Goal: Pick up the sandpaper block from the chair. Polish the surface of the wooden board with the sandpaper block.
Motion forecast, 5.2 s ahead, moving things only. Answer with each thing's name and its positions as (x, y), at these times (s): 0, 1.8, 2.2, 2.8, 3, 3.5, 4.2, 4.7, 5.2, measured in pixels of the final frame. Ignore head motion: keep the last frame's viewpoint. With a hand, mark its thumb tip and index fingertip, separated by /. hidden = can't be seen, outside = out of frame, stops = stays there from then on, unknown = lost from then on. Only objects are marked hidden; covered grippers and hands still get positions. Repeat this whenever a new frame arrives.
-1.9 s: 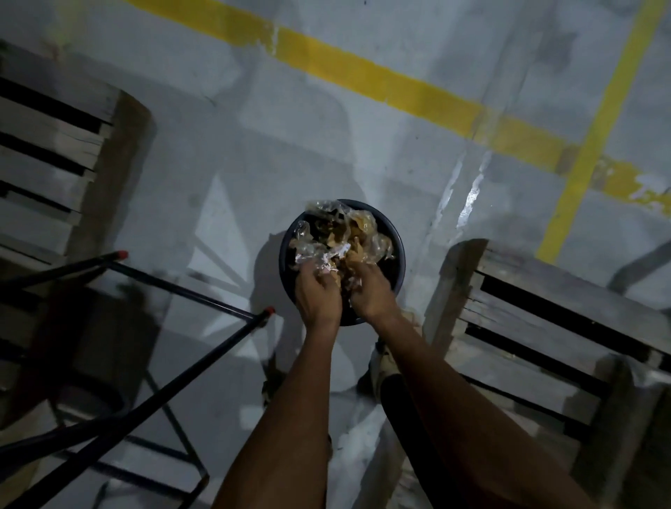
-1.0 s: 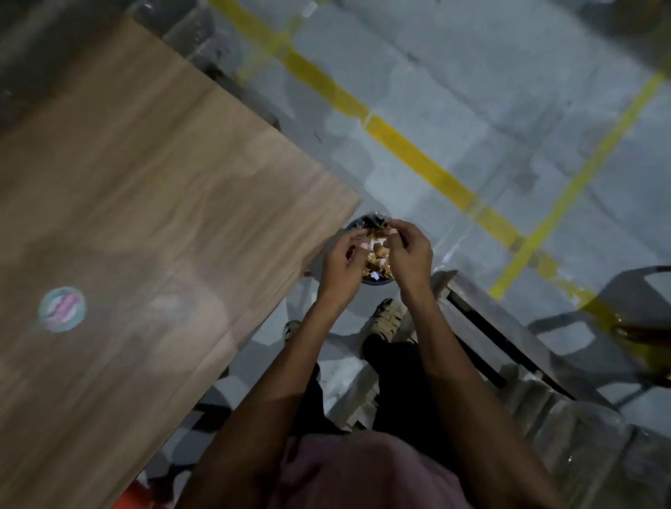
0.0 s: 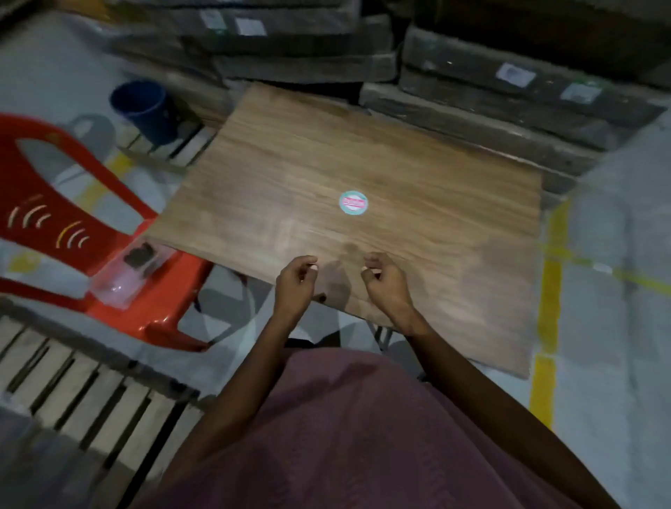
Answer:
gray sandpaper block: (138, 255) (150, 271) (124, 242) (211, 185) (242, 187) (268, 182) (271, 184) (262, 144) (271, 112)
left hand: (313, 270)/(317, 263) (140, 267)/(139, 276) (109, 244)/(114, 246) (158, 163)/(166, 170) (189, 144)/(204, 164) (260, 169)/(266, 166) (253, 195)/(265, 173) (255, 149)/(266, 145) (280, 122)/(275, 106)

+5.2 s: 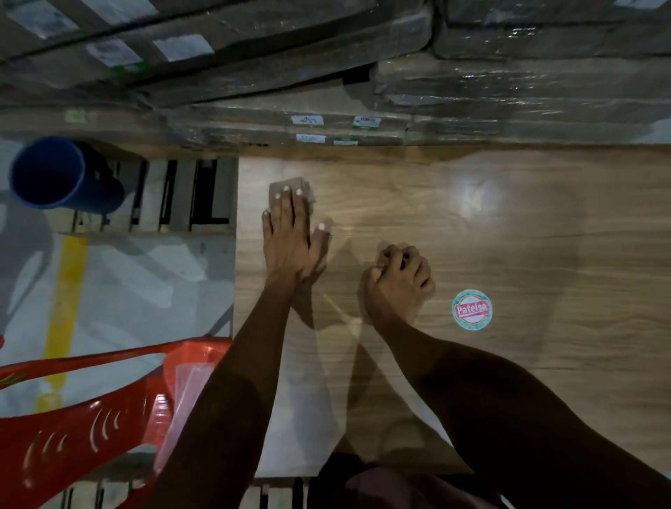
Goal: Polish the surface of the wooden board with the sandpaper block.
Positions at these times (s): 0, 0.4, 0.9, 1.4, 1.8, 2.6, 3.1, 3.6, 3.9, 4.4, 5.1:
gray sandpaper block: (288, 198) (287, 180) (296, 171) (266, 174) (266, 190) (281, 214) (268, 215) (268, 228) (267, 244) (280, 263) (279, 299)
left hand: (318, 222)/(295, 192) (322, 209)/(294, 174) (319, 190)/(292, 160) (292, 187)/(258, 166) (292, 203)/(259, 183) (298, 233)/(273, 206) (286, 234)/(260, 211) (291, 248)/(263, 222) (285, 267)/(259, 239) (301, 288)/(276, 256) (294, 325)/(273, 293)
right hand: (377, 274)/(392, 257) (379, 272)/(394, 258) (379, 272)/(396, 259) (379, 272)/(396, 261) (379, 272)/(395, 261) (380, 270)/(395, 261) (379, 272)/(396, 260) (378, 272)/(396, 259) (379, 272)/(396, 259) (379, 270)/(394, 259) (362, 362)/(380, 330)

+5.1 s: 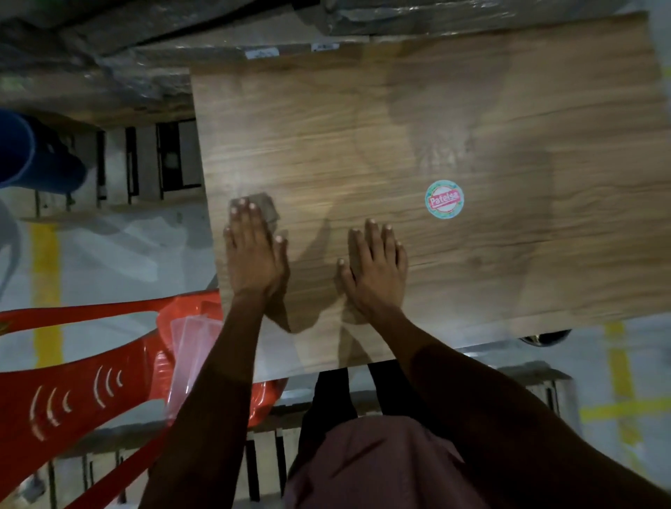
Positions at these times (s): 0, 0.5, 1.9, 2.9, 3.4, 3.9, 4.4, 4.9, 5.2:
gray sandpaper block: (255, 213) (258, 231) (284, 299) (273, 339) (259, 349) (320, 334) (342, 330) (338, 341) (354, 327)
left hand: (274, 237)/(249, 209) (280, 255)/(254, 227) (298, 327)/(278, 295) (287, 365)/(268, 335) (274, 374)/(254, 345) (330, 359)/(317, 323) (286, 323)/(277, 296) (285, 311)/(276, 282) (280, 308)/(273, 283)
right hand: (346, 264)/(360, 232) (345, 263)/(360, 232) (345, 263)/(361, 234) (370, 314)/(389, 289) (370, 316)/(388, 289) (365, 326)/(367, 312) (333, 361)/(338, 326) (321, 373)/(329, 332) (328, 349)/(354, 313)

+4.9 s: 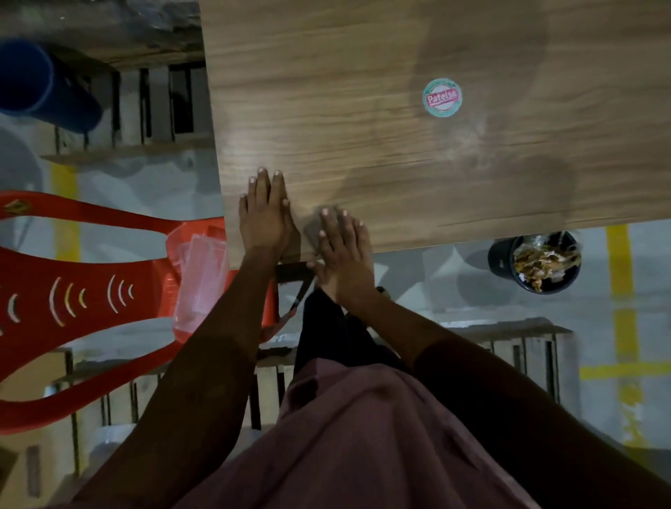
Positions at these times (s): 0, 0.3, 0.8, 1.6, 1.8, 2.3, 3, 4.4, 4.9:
gray sandpaper block: (330, 229) (346, 216) (354, 178) (335, 142) (315, 137) (305, 107) (328, 62) outside outside
left hand: (281, 199)/(273, 173) (276, 194)/(270, 173) (267, 146)/(259, 122) (269, 110)/(250, 91) (267, 98)/(251, 90) (269, 97)/(250, 82) (265, 88)/(252, 59) stops
right hand: (313, 259)/(322, 219) (320, 233)/(348, 207) (328, 190)/(357, 168) (326, 160)/(339, 130) (305, 157)/(318, 127) (294, 135)/(301, 101) (315, 74)/(332, 49) (284, 5)/outside outside

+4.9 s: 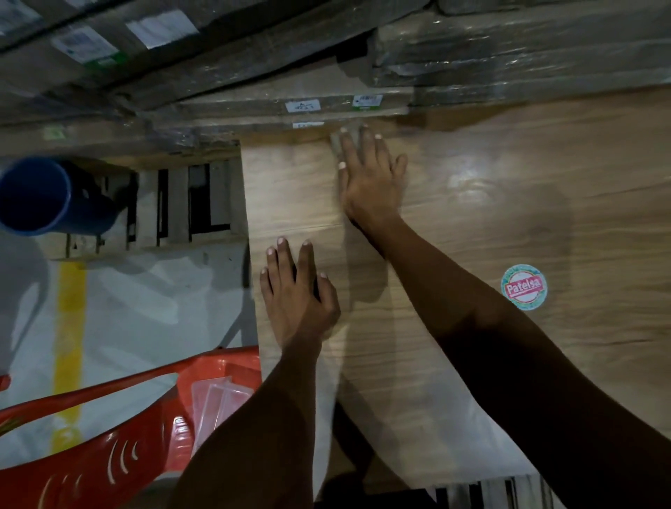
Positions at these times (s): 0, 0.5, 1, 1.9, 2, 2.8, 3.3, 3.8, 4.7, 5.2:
gray sandpaper block: (352, 145) (395, 135) (417, 143) (432, 201) (392, 216) (415, 294) (410, 327) (437, 377) (472, 445) (482, 445)
left hand: (320, 276)/(302, 242) (319, 275)/(301, 242) (321, 276)/(302, 241) (321, 277)/(304, 244) (321, 278)/(303, 244) (341, 286)/(319, 256) (358, 304)/(337, 267) (355, 299)/(333, 267) (407, 413)/(387, 376) (417, 415)/(394, 380)
right hand: (346, 165)/(352, 133) (386, 154)/(399, 123) (405, 168)/(419, 138) (408, 232)/(432, 200) (382, 252)/(395, 215) (403, 328)/(417, 292) (407, 362)/(412, 326) (423, 413)/(439, 374) (447, 496)/(472, 440) (463, 486)/(482, 440)

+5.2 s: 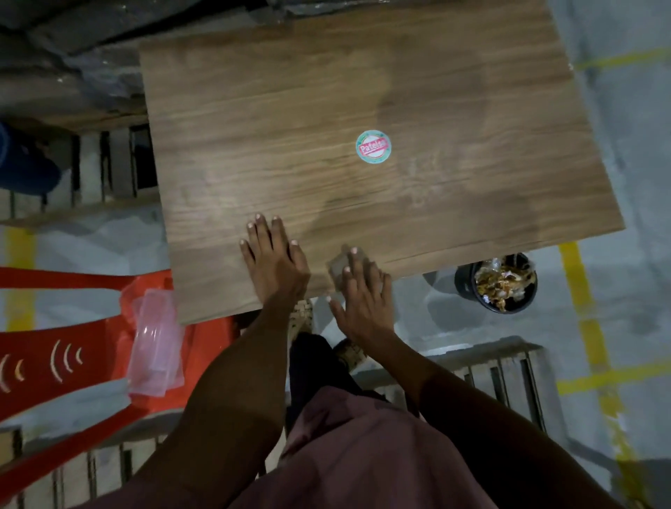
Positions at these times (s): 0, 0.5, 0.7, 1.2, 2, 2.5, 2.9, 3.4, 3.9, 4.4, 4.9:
gray sandpaper block: (348, 269) (362, 254) (340, 247) (343, 217) (343, 174) (348, 146) (340, 139) (337, 120) (337, 96) (305, 67) (312, 31)
left hand: (291, 244)/(271, 218) (290, 244)/(271, 220) (289, 245)/(271, 219) (290, 245)/(271, 219) (291, 243)/(271, 219) (291, 244)/(270, 220) (281, 224)/(266, 214) (276, 130)/(267, 125) (279, 125)/(260, 119) stops
right hand: (332, 298)/(351, 269) (349, 272)/(366, 242) (331, 265)/(344, 235) (337, 236)/(349, 206) (336, 190)/(350, 165) (326, 155)/(349, 136) (324, 149)/(345, 127) (322, 129)/(342, 109) (322, 108)/(340, 89) (298, 83)/(307, 58) (302, 45)/(316, 23)

